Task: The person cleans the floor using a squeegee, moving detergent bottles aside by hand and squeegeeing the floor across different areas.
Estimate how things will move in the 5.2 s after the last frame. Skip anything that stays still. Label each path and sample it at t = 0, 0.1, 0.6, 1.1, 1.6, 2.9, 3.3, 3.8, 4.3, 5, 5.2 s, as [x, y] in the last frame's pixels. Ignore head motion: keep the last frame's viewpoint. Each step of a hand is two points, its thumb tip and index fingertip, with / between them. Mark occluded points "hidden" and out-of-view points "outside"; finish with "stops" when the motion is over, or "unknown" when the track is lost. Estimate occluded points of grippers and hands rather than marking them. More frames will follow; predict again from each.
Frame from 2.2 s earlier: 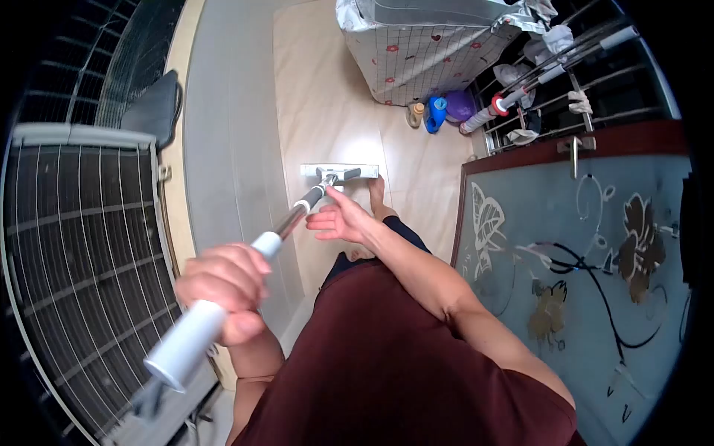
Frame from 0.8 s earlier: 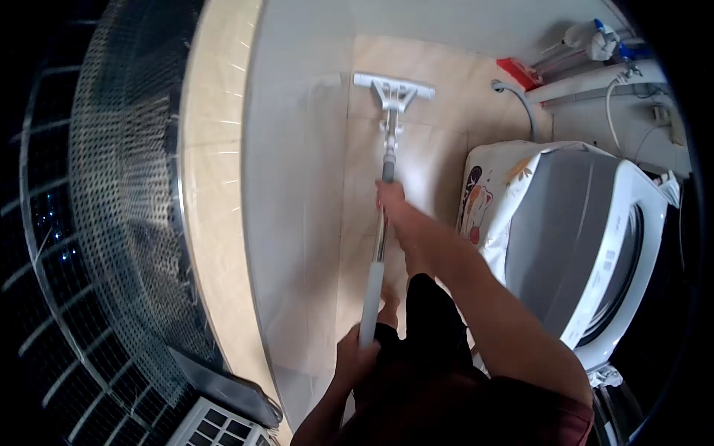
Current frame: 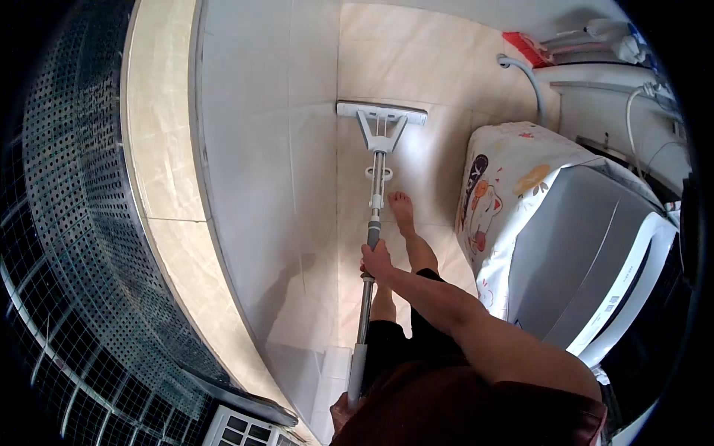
white and gray long-handled squeegee mop: [371, 251] [376, 231] [380, 140] [374, 269] [444, 154] [405, 244] [444, 208] [418, 325] [395, 365] [411, 278] [393, 337]
left hand: [369, 398]/[360, 390] [369, 383]/[359, 377] [379, 293]/[377, 297] [356, 404]/[347, 410] [428, 294]/[414, 293] [369, 385]/[357, 386] [427, 342]/[419, 346] [396, 407]/[394, 406] outside/[372, 445] [397, 380]/[396, 374] [377, 428]/[381, 431]
right hand: [362, 246]/[369, 249] [368, 224]/[376, 224] [372, 128]/[375, 132] [368, 263]/[378, 258] [432, 140]/[436, 152] [396, 240]/[406, 239] [428, 189]/[434, 194] [410, 312]/[412, 307] [388, 361]/[391, 360] [406, 250]/[406, 252] [385, 334]/[388, 333]

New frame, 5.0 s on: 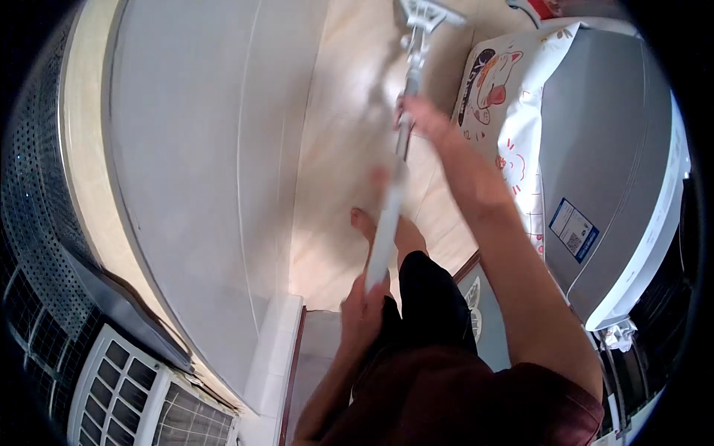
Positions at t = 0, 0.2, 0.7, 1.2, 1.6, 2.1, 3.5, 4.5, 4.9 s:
white and gray long-handled squeegee mop: [407, 111] [364, 237] [374, 95] [341, 234] [353, 243] [390, 206] [385, 320] [348, 316] [335, 336]
left hand: [375, 287]/[373, 279] [331, 391]/[337, 397] [347, 281]/[343, 260] [321, 396]/[330, 399] [336, 391]/[338, 393] [360, 362]/[356, 353] [373, 410]/[366, 409] [341, 397]/[341, 397] [333, 415]/[332, 416]
right hand: [396, 102]/[395, 107] [353, 236]/[357, 236] [366, 81]/[369, 94] [330, 246]/[340, 236] [343, 237]/[350, 240] [382, 190]/[385, 186] [374, 309]/[381, 299] [339, 296]/[346, 292] [327, 329]/[331, 323]

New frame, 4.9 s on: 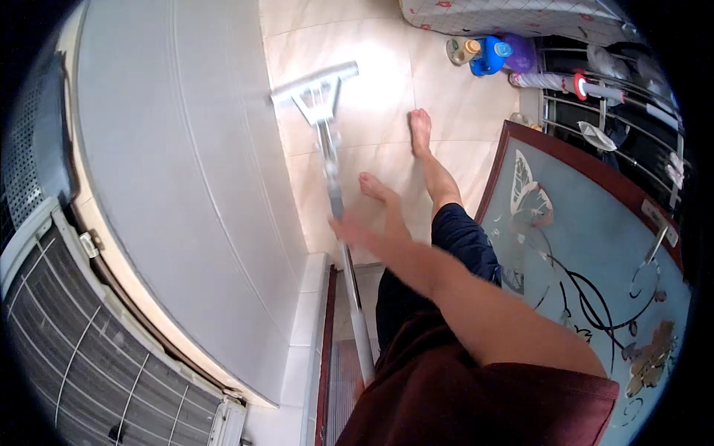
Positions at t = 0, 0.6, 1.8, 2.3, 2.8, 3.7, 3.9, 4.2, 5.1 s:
white and gray long-handled squeegee mop: [339, 221] [404, 150] [381, 145] [459, 103] [318, 151] [387, 124] [373, 131] [361, 138] [426, 112]
blue detergent bottle: [490, 56] [490, 56] [490, 56] [490, 49] [494, 54] [521, 51] [529, 52] [523, 52] [523, 52]
yellowish detergent bottle with orange cap: [463, 50] [463, 50] [463, 50] [463, 50] [463, 50] [463, 50] [463, 50] [463, 50] [417, 38]
left hand: [368, 371]/[370, 374] [395, 327]/[385, 328] [230, 431]/[234, 418] [478, 114]/[467, 129] [421, 153]/[421, 159] [453, 136]/[451, 144] [450, 134]/[448, 141] [444, 136]/[442, 142] [451, 126]/[446, 132]
right hand: [328, 220]/[338, 219] [386, 144]/[386, 153] [420, 133]/[418, 140] [510, 56]/[518, 54] [519, 64]/[522, 63] [552, 53]/[556, 59] [558, 60]/[566, 64] [529, 53]/[533, 51] [432, 29]/[430, 26]

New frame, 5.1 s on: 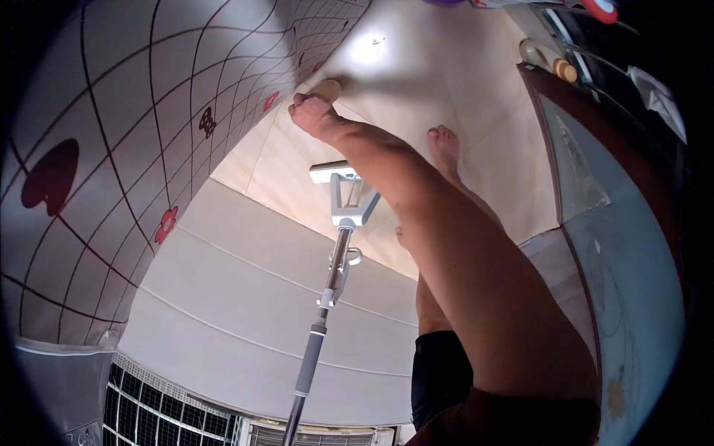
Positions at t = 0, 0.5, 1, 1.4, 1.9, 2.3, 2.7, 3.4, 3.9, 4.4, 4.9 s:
white and gray long-handled squeegee mop: [309, 362] [321, 373] [340, 389] [335, 300] [375, 317] [398, 329] [433, 320] [406, 329] [378, 359] stops
yellowish detergent bottle with orange cap: [321, 95] [312, 101] [312, 101] [312, 101] [312, 101] [312, 101] [312, 101] [312, 101] [312, 101] [312, 101] [299, 111]

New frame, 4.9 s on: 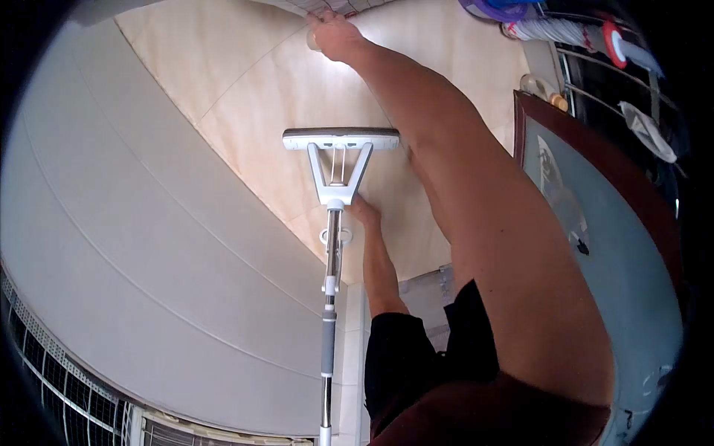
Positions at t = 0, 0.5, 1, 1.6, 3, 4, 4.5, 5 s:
white and gray long-handled squeegee mop: [328, 346] [327, 348] [328, 348] [330, 323] [378, 381] [446, 371] [488, 319] [448, 362]
yellowish detergent bottle with orange cap: [319, 36] [382, 31] [435, 9] stops
left hand: [352, 188]/[343, 187] [353, 184]/[353, 181] [360, 193]/[354, 190] outside outside outside [458, 411]/[453, 405] [403, 437]/[399, 434]
right hand: [326, 34]/[319, 18] [390, 26]/[392, 13] [440, 51]/[447, 52] [322, 296]/[323, 298] [364, 371]/[373, 352] [440, 356]/[443, 352] [477, 291]/[477, 286] [445, 346]/[446, 340]

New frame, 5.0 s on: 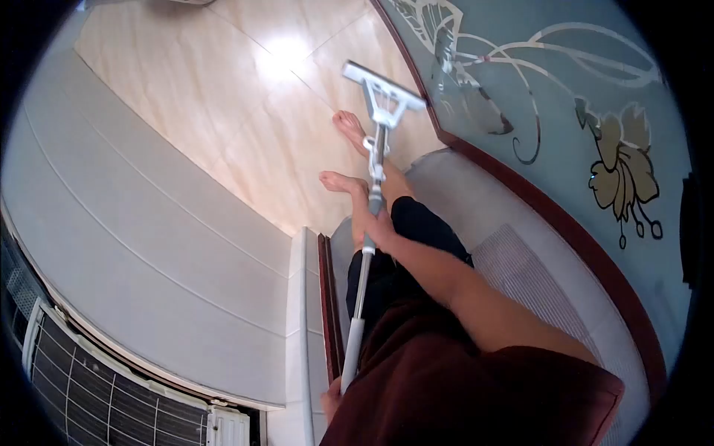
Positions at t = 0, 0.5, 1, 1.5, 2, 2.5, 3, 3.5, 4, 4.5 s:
white and gray long-handled squeegee mop: [371, 225] [342, 171] [349, 261] [237, 117] [360, 284] [202, 184] [334, 289] [184, 217] [316, 307] [339, 300]
left hand: [347, 383]/[342, 379] [352, 349]/[345, 343] [386, 400]/[393, 408] [312, 269]/[325, 265] [407, 398]/[414, 396] [283, 300]/[292, 293] [407, 396]/[420, 397] [251, 305]/[257, 299] [384, 414]/[395, 412] [424, 403]/[432, 398]
right hand: [364, 209]/[368, 209] [335, 146]/[337, 156] [337, 254]/[346, 245] [242, 99]/[255, 103] [351, 280]/[356, 269] [210, 159]/[220, 162] [341, 295]/[350, 293] [182, 182]/[192, 183] [316, 308]/[320, 298] [332, 299]/[335, 287]

